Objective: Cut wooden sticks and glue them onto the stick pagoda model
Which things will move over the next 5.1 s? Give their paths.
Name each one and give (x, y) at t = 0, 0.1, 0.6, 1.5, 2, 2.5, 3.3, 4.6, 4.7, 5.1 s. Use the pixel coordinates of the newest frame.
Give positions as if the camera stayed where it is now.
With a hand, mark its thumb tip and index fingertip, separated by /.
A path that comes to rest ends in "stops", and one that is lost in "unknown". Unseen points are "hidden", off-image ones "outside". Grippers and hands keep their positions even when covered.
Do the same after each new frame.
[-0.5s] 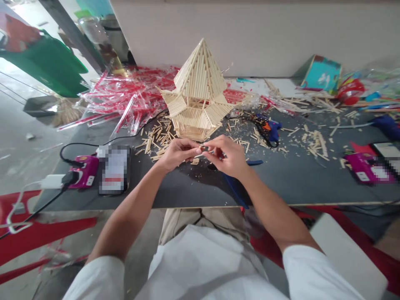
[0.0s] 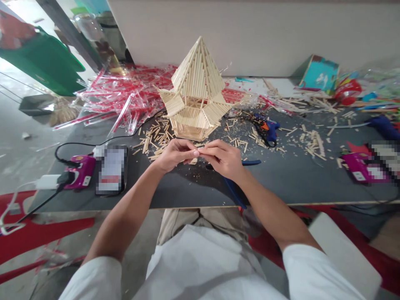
short wooden stick piece: (199, 150) (199, 148) (216, 98) (214, 99) stops
left hand: (199, 154)/(197, 155) (198, 153)/(197, 154) (196, 144)/(196, 150) (203, 149)/(199, 155) (204, 150)/(199, 156) (206, 150)/(200, 156) (206, 152)/(200, 157) stops
right hand: (202, 157)/(197, 153) (203, 154)/(199, 151) (219, 102)/(217, 100) (215, 102)/(214, 104) (213, 102)/(212, 106) (213, 102)/(212, 107) (214, 102)/(213, 105) (214, 102)/(213, 104) (215, 101)/(213, 103) (213, 105)/(214, 100)

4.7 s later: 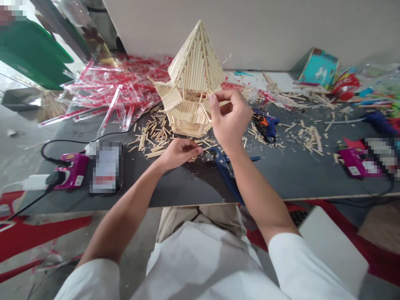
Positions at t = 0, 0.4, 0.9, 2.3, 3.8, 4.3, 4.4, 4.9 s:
wooden stick pagoda model: (194, 83) (194, 83) (194, 83) (194, 83) (192, 86) (186, 86) stops
left hand: (205, 152)/(200, 155) (205, 152)/(200, 155) (204, 151)/(199, 155) (194, 139)/(193, 141) (191, 137)/(191, 132) (185, 133)/(181, 135) (185, 133)/(181, 136) (186, 132)/(184, 137)
right hand: (215, 95)/(213, 97) (212, 99)/(213, 94) (213, 96)/(210, 97) (260, 91)/(251, 89) (217, 114)/(215, 117) (210, 120)/(210, 124) (213, 119)/(215, 123) (190, 146)/(196, 131)

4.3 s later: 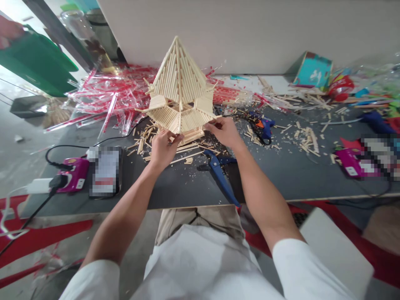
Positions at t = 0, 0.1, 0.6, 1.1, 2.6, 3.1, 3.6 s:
right hand: (205, 124)/(206, 127) (208, 123)/(211, 127) (186, 149)/(192, 134) (180, 144)/(197, 141) (282, 209)/(283, 204) (211, 109)/(214, 115) (203, 116)/(213, 116)

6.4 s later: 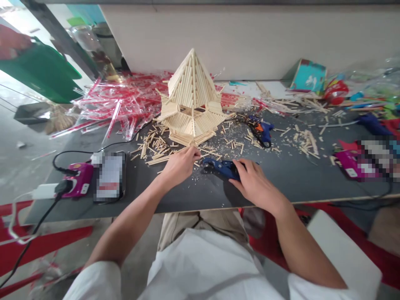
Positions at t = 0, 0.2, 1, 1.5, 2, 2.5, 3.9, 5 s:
blue-handled cutters: (226, 170) (235, 162) (222, 163) (218, 163) (219, 164) (218, 164) (214, 163) (214, 163)
short wooden stick piece: hidden (203, 156) (212, 146) (209, 149) (210, 148) (210, 147) (206, 147) (205, 147)
left hand: (196, 157)/(198, 157) (201, 158)/(200, 158) (219, 150)/(210, 145) (213, 150)/(209, 152) (212, 151)/(210, 155) (211, 149)/(208, 155) (207, 151)/(203, 159) (207, 151)/(201, 160)
right hand: (230, 179)/(233, 161) (238, 171)/(238, 160) (227, 178)/(223, 175) (222, 177)/(220, 173) (222, 176)/(217, 174) (218, 177)/(215, 173) (217, 173)/(220, 185) (214, 174)/(219, 183)

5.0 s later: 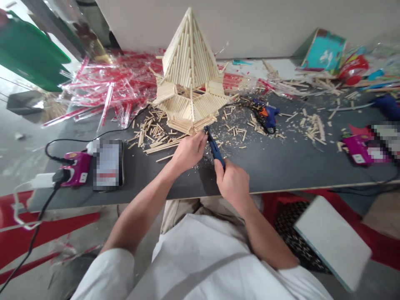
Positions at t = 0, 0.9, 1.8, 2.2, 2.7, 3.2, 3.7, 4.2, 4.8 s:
blue-handled cutters: (215, 150) (242, 149) (241, 140) stops
short wooden stick piece: (206, 133) (210, 139) (200, 139) (203, 142) stops
left hand: (207, 138)/(201, 147) (208, 141)/(207, 152) (199, 146)/(197, 154) (202, 145)/(199, 157) (202, 147)/(198, 157) (202, 146)/(199, 154) (199, 144)/(201, 145) (198, 145)/(196, 150) (197, 147)/(196, 153)
right hand: (215, 161)/(220, 170) (242, 158)/(261, 151) (201, 143)/(202, 142) (204, 143)/(203, 143) (205, 145)/(204, 144) (206, 144)/(206, 143) (204, 143)/(204, 143) (204, 144)/(204, 144) (204, 145)/(206, 151)

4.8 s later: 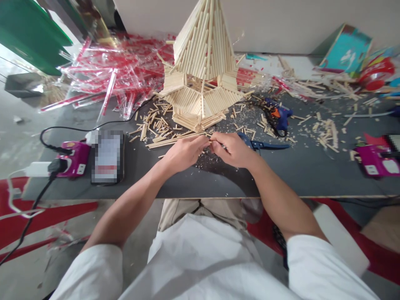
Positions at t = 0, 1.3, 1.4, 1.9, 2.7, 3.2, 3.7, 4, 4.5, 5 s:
blue hot glue gun: (281, 115) (281, 115) (281, 115) (281, 115) (281, 115) (281, 115) (302, 92) (320, 73) (283, 64) (273, 64)
left hand: (204, 146)/(203, 152) (207, 145)/(205, 150) (207, 146)/(205, 151) (206, 147)/(203, 153) (207, 148)/(201, 156) (208, 153)/(208, 157) (209, 149)/(211, 148) (207, 147)/(210, 147) stops
right hand: (212, 144)/(213, 151) (213, 142)/(216, 150) (214, 143)/(216, 150) (213, 143)/(215, 150) (211, 147)/(217, 153) (223, 150)/(227, 156) unknown

